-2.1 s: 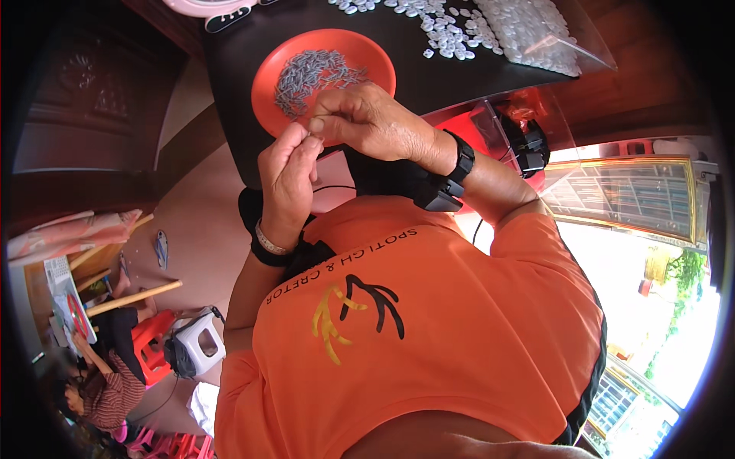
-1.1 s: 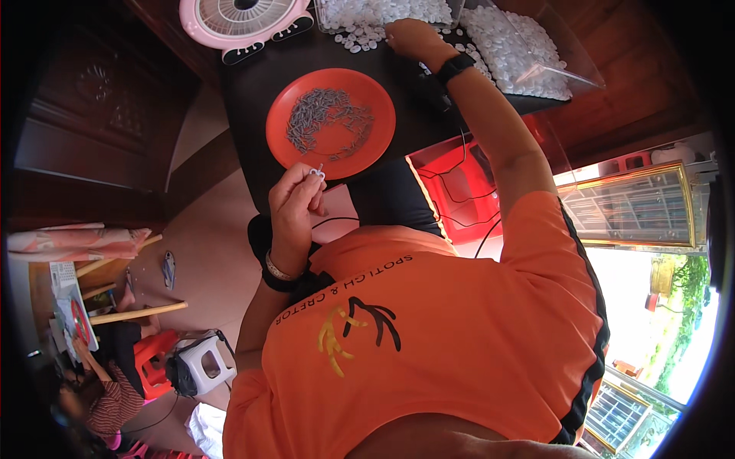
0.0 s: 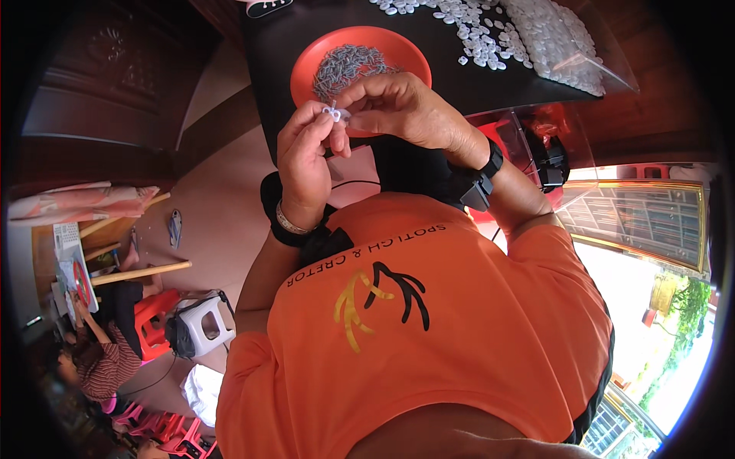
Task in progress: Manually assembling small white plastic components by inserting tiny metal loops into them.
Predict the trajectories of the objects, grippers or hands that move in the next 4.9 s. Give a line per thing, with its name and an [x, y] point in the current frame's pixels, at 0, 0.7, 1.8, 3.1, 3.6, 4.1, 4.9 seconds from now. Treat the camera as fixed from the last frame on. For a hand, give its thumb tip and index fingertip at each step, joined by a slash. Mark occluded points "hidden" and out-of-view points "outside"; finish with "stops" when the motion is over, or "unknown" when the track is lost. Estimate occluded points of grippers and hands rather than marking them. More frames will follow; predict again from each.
white oval plastic housing: [342, 115] [345, 103] [340, 114] hidden [486, 27] hidden hidden
white plastic two-hole insert: hidden hidden hidden hidden [462, 59] [429, 69] [352, 99]
left hand: [321, 113]/[336, 122] [330, 118]/[339, 132] [333, 121]/[346, 127] [345, 112]/[367, 120] [288, 102]/[307, 100] [358, 130]/[359, 107] [359, 94]/[347, 101]
right hand: [353, 124]/[336, 112] [359, 108]/[344, 95] [347, 130]/[343, 113] [397, 92]/[393, 69] [488, 33]/[482, 21] [446, 54]/[447, 48] [355, 93]/[350, 90]

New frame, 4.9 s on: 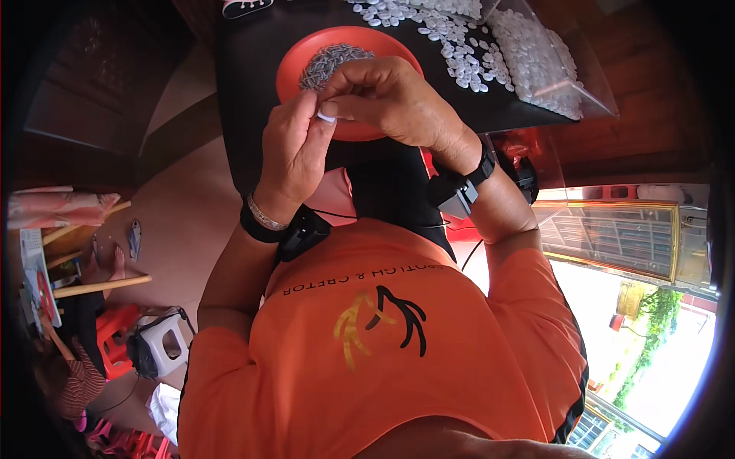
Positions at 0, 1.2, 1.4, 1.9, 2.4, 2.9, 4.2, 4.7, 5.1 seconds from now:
white plastic two-hole insert: [326, 117] [295, 4] outside [321, 9] [327, 12] [348, 20] [354, 34] stops
left hand: [333, 112]/[319, 118] [283, 11]/[297, 15] outside [307, 14]/[316, 22] [315, 18]/[323, 25] [337, 26]/[343, 38] [348, 39]/[349, 52] stops
right hand: [329, 110]/[324, 106] [355, 48]/[349, 41] [356, 46]/[352, 39] [354, 48]/[355, 41] [353, 36]/[354, 31] [352, 24]/[344, 17] [357, 31]/[355, 27] [357, 32]/[357, 30] [407, 1]/[407, 0]

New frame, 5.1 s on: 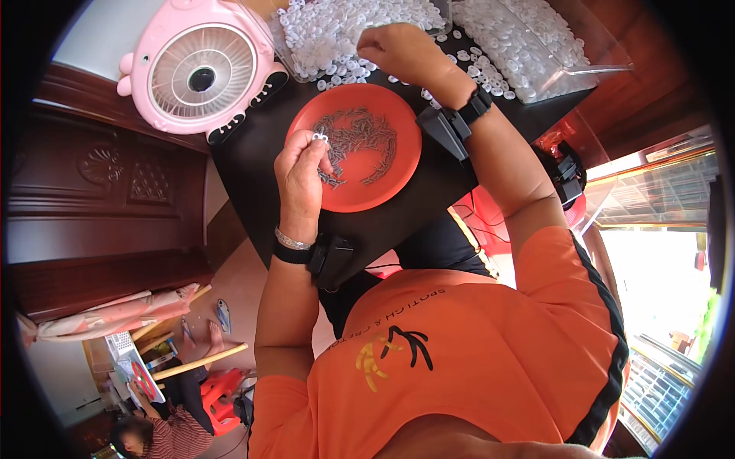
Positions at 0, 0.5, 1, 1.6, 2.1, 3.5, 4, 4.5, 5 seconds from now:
white plastic two-hole insert: [319, 138] [304, 137] [305, 133] [300, 133] [309, 136] [305, 137] hidden hidden hidden
tiny metal spring: [320, 131] [305, 130] hidden hidden [309, 129] hidden hidden hidden hidden
white oval plastic housing: hidden hidden [310, 123] [307, 125] [309, 119] [308, 135] [314, 139] [306, 128] hidden
left hand: [319, 141]/[327, 150] [302, 140]/[312, 149] [298, 136]/[314, 138] [294, 137]/[308, 140] [306, 139]/[314, 148] [300, 133]/[315, 130] [300, 137]/[318, 141] [295, 137]/[313, 136] [308, 137]/[325, 140]
right hand: [359, 53]/[360, 50] [359, 72]/[361, 65] [322, 124]/[318, 121] [314, 126]/[305, 122] [316, 119]/[308, 117] [317, 150]/[304, 131] [315, 150]/[309, 138] [315, 124]/[308, 112] [387, 39]/[382, 35]

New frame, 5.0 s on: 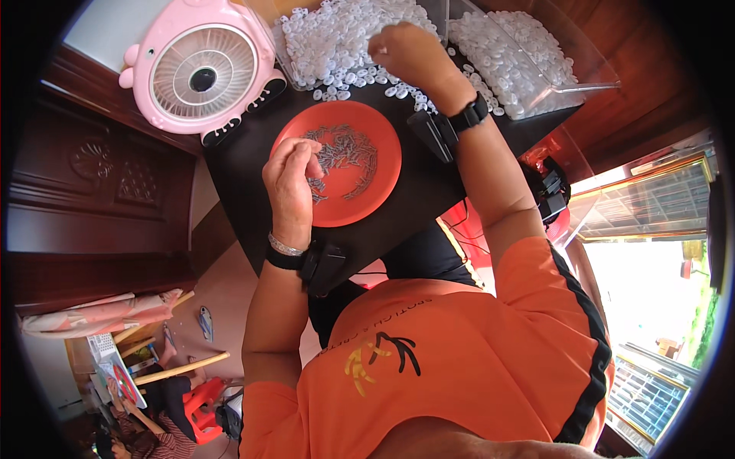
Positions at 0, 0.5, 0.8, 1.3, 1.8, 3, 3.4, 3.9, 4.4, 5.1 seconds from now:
left hand: [302, 144]/[318, 148] [301, 144]/[315, 150] [301, 144]/[315, 149] [302, 145]/[316, 151] [302, 143]/[316, 146] [291, 141]/[302, 144] [298, 145]/[307, 151] [304, 145]/[310, 153] stops
right hand: [382, 53]/[378, 49] [404, 71]/[405, 73] [397, 81]/[394, 80] [385, 88]/[387, 84] [334, 113]/[337, 108] [345, 164]/[342, 152] [338, 151]/[338, 142] [318, 139]/[313, 138] [302, 131]/[314, 139] [305, 136]/[319, 142]

